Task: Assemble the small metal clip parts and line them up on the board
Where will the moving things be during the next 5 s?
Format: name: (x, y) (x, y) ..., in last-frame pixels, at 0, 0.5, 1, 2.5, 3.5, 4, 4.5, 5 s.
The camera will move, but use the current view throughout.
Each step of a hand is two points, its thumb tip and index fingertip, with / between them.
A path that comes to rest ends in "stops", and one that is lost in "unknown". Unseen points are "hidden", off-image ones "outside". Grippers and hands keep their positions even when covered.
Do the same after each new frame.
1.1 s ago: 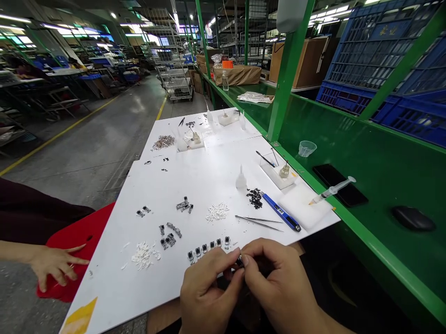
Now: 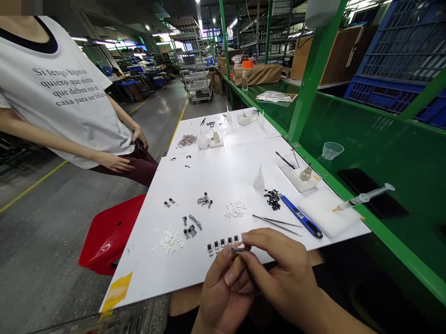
small metal clip with black pad: (238, 249) (235, 249) (240, 248) (202, 254) (202, 254) (202, 255) (247, 269) (263, 280)
small metal clip with black pad: hidden hidden hidden (178, 241) (192, 264) stops
left hand: (231, 246)/(239, 260) (228, 248)/(230, 265) (232, 250)/(239, 263) (188, 237)/(188, 227) (190, 269)/(197, 256) (200, 262)/(205, 245) (241, 279)/(246, 255) (256, 287)/(261, 254)
right hand: (248, 253)/(239, 243) (243, 251)/(236, 245) (247, 253)/(238, 243) (292, 243)/(284, 241) (270, 239)/(263, 232) (271, 240)/(263, 235) (258, 255)/(251, 268) (265, 268)/(263, 279)

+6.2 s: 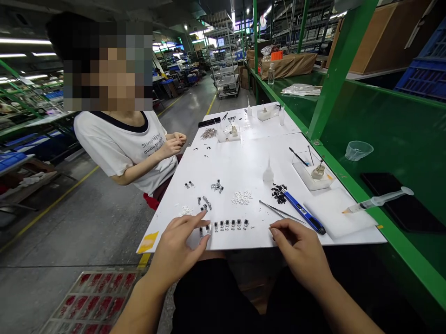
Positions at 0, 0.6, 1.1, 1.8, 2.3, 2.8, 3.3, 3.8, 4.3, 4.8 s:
small metal clip with black pad: (201, 232) (200, 232) (200, 233) (185, 250) (185, 253) (185, 252) (188, 250) (221, 254) (223, 253) (229, 250)
tiny metal pin: (253, 227) (253, 227) (253, 227) (253, 227) (253, 227) (253, 227) (253, 227) (253, 227) (258, 223) (264, 217)
left hand: (207, 234)/(209, 211) (198, 234)/(202, 219) (201, 235)/(205, 231) (184, 253)/(182, 245) (184, 258)/(185, 245) (185, 258)/(186, 245) (187, 256)/(189, 243) (224, 257)/(222, 251) (227, 257)/(224, 249) (230, 254)/(228, 245)
right hand: (272, 230)/(269, 233) (271, 236)/(267, 237) (272, 239)/(267, 239) (271, 241)/(266, 240) (271, 242)/(266, 241) (271, 242)/(266, 240) (271, 243)/(266, 241) (264, 230)/(257, 230) (257, 223)/(258, 228) (262, 214)/(264, 224)

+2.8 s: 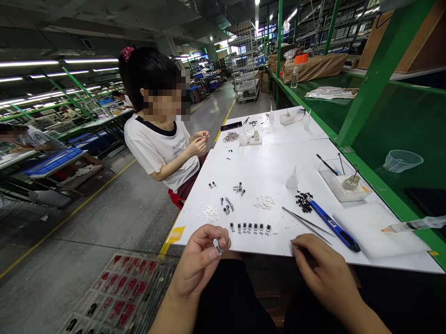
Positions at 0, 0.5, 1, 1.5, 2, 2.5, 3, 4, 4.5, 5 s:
small metal clip with black pad: (218, 246) (220, 244) (246, 253) (248, 252) (254, 251) (275, 249) (279, 247) (292, 252) (295, 255) (296, 257)
tiny metal pin: (275, 234) (275, 234) (275, 234) (282, 229) (291, 222) (284, 237) (288, 240) (292, 245) hidden hidden
left hand: (219, 251)/(218, 240) (221, 249)/(220, 238) (249, 257)/(246, 250) (253, 258)/(249, 249) (256, 255)/(253, 246) (280, 254)/(282, 234) (282, 247)/(281, 241) (285, 256)/(289, 244) (282, 259)/(288, 249) (282, 258)/(293, 252)
right hand: (296, 249)/(291, 247) (296, 250)/(291, 247) (289, 236)/(280, 235) (281, 228)/(282, 233) (292, 218)/(292, 229) (286, 235)/(286, 245) (292, 235)/(282, 233) (302, 249)/(290, 242) (306, 262)/(296, 260) (310, 264)/(295, 264)

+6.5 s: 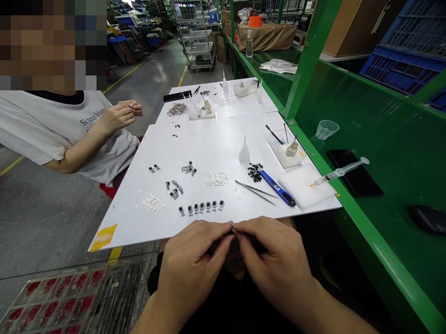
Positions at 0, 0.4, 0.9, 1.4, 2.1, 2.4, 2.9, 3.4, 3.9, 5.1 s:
small metal clip with black pad: (233, 229) (233, 229) (239, 232) (241, 235) (247, 240) (244, 240) (239, 244) (241, 246) (245, 243) (242, 218)
left hand: (228, 236)/(237, 228) (230, 233)/(236, 225) (232, 235)/(242, 225) (236, 238)/(245, 227) (244, 243)/(251, 239) (238, 243)/(239, 233) (241, 245)/(239, 258) (243, 245)/(236, 253) (243, 239)/(244, 252) (146, 224)/(150, 221)
right hand: (244, 235)/(228, 232) (244, 232)/(231, 232) (244, 230)/(235, 232) (248, 232)/(239, 233) (255, 243)/(243, 244) (258, 242)/(245, 238) (248, 253)/(241, 245) (249, 247)/(244, 245) (252, 247)/(247, 238) (246, 223)/(245, 228)

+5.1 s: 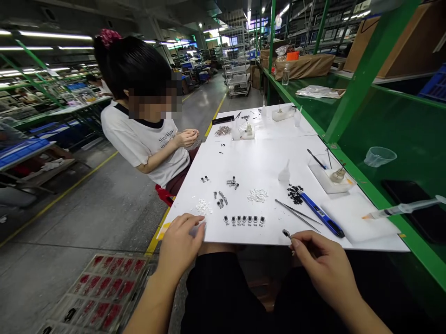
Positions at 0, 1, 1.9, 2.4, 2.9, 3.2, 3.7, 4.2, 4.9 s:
small metal clip with black pad: (287, 235) (281, 229) (282, 231) (280, 231) (280, 232) (282, 230) (270, 232) (270, 239) (276, 244)
small white plastic piece: hidden hidden hidden hidden (202, 207) (210, 209) (266, 233) (266, 238) (263, 242)
left hand: (204, 223)/(206, 221) (226, 224)/(226, 219) (200, 216)/(201, 210) (208, 211)/(214, 212) (197, 204)/(201, 211) (211, 210)/(210, 214) (262, 237)/(265, 227) (262, 238)/(269, 237) (268, 247)/(262, 240)
right hand: (292, 240)/(290, 245) (285, 234)/(284, 238) (285, 235)/(283, 238) (285, 234)/(284, 239) (285, 236)/(284, 240) (285, 234)/(284, 239) (272, 233)/(274, 243) (270, 246)/(264, 233) (275, 259)/(277, 237)

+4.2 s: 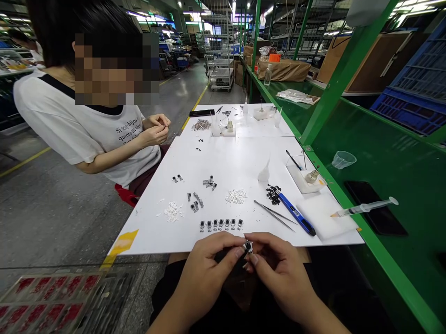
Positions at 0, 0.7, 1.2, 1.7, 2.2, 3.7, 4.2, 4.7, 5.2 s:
small metal clip with black pad: (248, 248) (255, 256) (252, 260) (249, 262) (250, 263) (250, 253) (252, 253) (258, 247) (258, 248)
small white plastic piece: (245, 248) (241, 255) (246, 258) (245, 260) (247, 261) (247, 250) (250, 249) (254, 240) hidden
left hand: (240, 248)/(247, 246) (246, 261)/(240, 253) (248, 262)/(247, 258) (249, 265)/(248, 267) (247, 269)/(248, 269) unknown
right hand: (248, 256)/(242, 242) (253, 275)/(256, 248) (251, 277)/(252, 252) (247, 280)/(249, 255) (246, 280)/(248, 259) (246, 270)/(244, 245) (250, 264)/(248, 245) (254, 262)/(256, 244) (257, 261)/(256, 239)

